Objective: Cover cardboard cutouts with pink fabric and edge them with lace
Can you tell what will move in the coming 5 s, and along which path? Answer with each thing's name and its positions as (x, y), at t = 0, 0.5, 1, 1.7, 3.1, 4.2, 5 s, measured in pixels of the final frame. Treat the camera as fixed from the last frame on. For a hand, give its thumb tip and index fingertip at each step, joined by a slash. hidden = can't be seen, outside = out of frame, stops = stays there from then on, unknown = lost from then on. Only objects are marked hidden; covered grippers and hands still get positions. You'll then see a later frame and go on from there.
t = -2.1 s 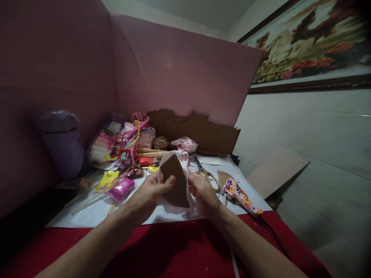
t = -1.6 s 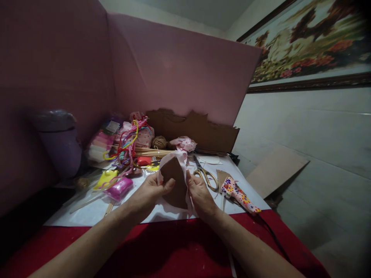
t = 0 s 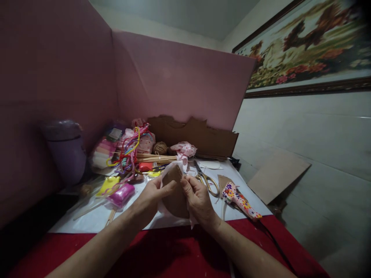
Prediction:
fan-shaped cardboard cutout covered with pink fabric: (176, 195) (174, 200) (175, 204) (176, 209) (177, 215) (173, 203) (174, 206)
left hand: (178, 183)/(182, 176) (176, 183)/(182, 177) (179, 186)/(184, 179) (183, 190)/(185, 184) (184, 191)/(189, 187) (180, 187)/(181, 184) (182, 191)/(182, 189)
right hand: (182, 180)/(181, 190) (188, 173)/(179, 179) (189, 177)/(179, 193) (186, 181)/(182, 196) (194, 173)/(184, 193) (185, 180)/(179, 188) (185, 179)/(181, 190)

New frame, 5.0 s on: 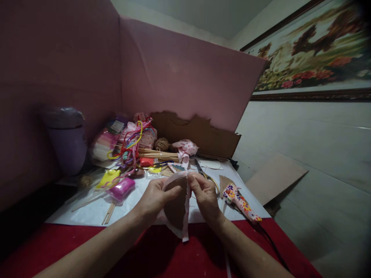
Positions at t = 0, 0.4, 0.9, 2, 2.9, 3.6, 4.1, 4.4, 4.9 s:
fan-shaped cardboard cutout covered with pink fabric: (177, 204) (177, 206) (177, 209) (173, 202) (173, 202) (174, 198) (170, 191) (169, 192) (167, 188)
left hand: (185, 188)/(185, 187) (185, 188)/(184, 187) (183, 188)/(184, 188) (181, 184)/(181, 183) (179, 182)/(178, 181) (179, 181)/(178, 178) (171, 174)/(169, 171) (170, 176)/(167, 172) (166, 173)/(166, 168)
right hand: (189, 177)/(184, 188) (189, 178)/(184, 187) (189, 176)/(186, 188) (187, 175)/(186, 175) (183, 177)/(183, 182) (182, 180)/(186, 195) (180, 180)/(183, 195) (178, 185)/(187, 199) (185, 177)/(184, 197)

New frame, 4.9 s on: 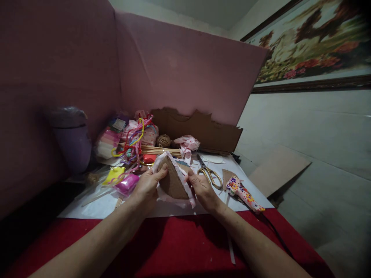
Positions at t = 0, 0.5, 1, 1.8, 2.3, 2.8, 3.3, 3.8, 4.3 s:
fan-shaped cardboard cutout covered with pink fabric: (172, 181) (171, 180) (166, 171) (176, 188) (178, 192) (178, 183) (184, 174) (186, 175) (191, 171)
left hand: (170, 168)/(170, 163) (170, 164)/(168, 161) (164, 157)/(162, 151) (177, 170)/(175, 169) (181, 173)/(180, 172) (180, 171)/(179, 169) (182, 174)/(178, 174) (183, 176)/(176, 179) (169, 160)/(174, 171)
right hand: (188, 171)/(188, 190) (189, 172)/(188, 192) (182, 178)/(184, 196) (180, 178)/(189, 190) (185, 172)/(192, 187) (182, 177)/(182, 182) (192, 172)/(190, 174) (185, 179)/(185, 170) (191, 179)/(190, 168)

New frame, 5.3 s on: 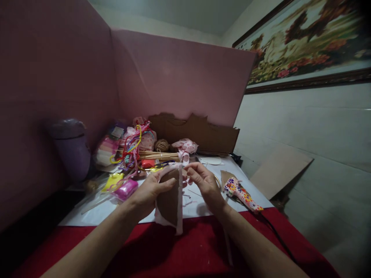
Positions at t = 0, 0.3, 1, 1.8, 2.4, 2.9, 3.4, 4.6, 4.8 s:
fan-shaped cardboard cutout covered with pink fabric: (170, 198) (170, 203) (169, 213) (169, 208) (169, 207) (168, 203) (169, 203) (170, 211) (171, 214)
floral hot glue gun: (239, 193) (239, 193) (239, 193) (239, 193) (239, 193) (239, 193) (241, 188) (246, 186) (237, 192)
left hand: (178, 180)/(183, 171) (181, 187)/(186, 176) (182, 189)/(186, 175) (182, 187)/(185, 174) (180, 184)/(183, 170) (179, 183)/(180, 168) (179, 183)/(179, 167) (183, 190)/(185, 174) (184, 191)/(186, 174)
right hand: (190, 169)/(186, 171) (185, 175)/(183, 178) (184, 176)/(183, 176) (192, 180)/(180, 173) (193, 170)/(185, 170) (227, 144)/(225, 152) (240, 189)/(239, 184) (241, 186)/(238, 193) (233, 195)/(229, 203)

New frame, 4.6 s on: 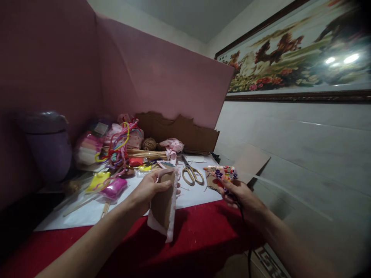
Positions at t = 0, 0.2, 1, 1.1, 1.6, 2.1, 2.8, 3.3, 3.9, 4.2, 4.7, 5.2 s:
fan-shaped cardboard cutout covered with pink fabric: (163, 203) (164, 206) (165, 209) (164, 209) (164, 209) (165, 209) (165, 210) (164, 210) (163, 211) stops
floral hot glue gun: (225, 177) (219, 181) (208, 185) (207, 184) (207, 183) (206, 183) (207, 183) (203, 183) (198, 183) (206, 181) (208, 183) (205, 185)
left hand: (176, 183)/(176, 170) (176, 184)/(177, 170) (178, 187)/(181, 174) (178, 187)/(181, 174) (178, 187)/(181, 173) (178, 187)/(181, 173) (178, 187)/(181, 173) (178, 188)/(181, 175) stops
right hand: (221, 178)/(218, 184) (216, 185)/(212, 192) (199, 192)/(207, 201) (198, 190)/(203, 195) (197, 191)/(203, 197) (196, 191)/(199, 195) (197, 190)/(207, 201) unknown

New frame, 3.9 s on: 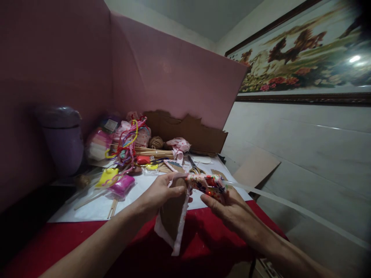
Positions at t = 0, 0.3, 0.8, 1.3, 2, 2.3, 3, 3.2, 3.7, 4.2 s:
floral hot glue gun: (210, 186) (218, 184) (219, 186) (217, 187) (216, 187) (218, 187) (219, 187) (219, 187) (215, 187) (211, 187)
left hand: (189, 190)/(190, 178) (188, 188)/(190, 177) (187, 188)/(190, 175) (188, 188)/(191, 177) (188, 188)/(191, 177) (188, 188)/(191, 176) (187, 188)/(191, 177) (187, 188)/(190, 177) (189, 191)/(193, 180) (191, 193)/(193, 187)
right hand: (202, 191)/(198, 195) (207, 192)/(220, 204) (207, 197)/(213, 204) (205, 193)/(199, 188) (204, 195)/(200, 192) (206, 194)/(202, 191) (206, 194)/(202, 188) (207, 195)/(202, 189) (202, 197)/(197, 191) (198, 199)/(194, 194)

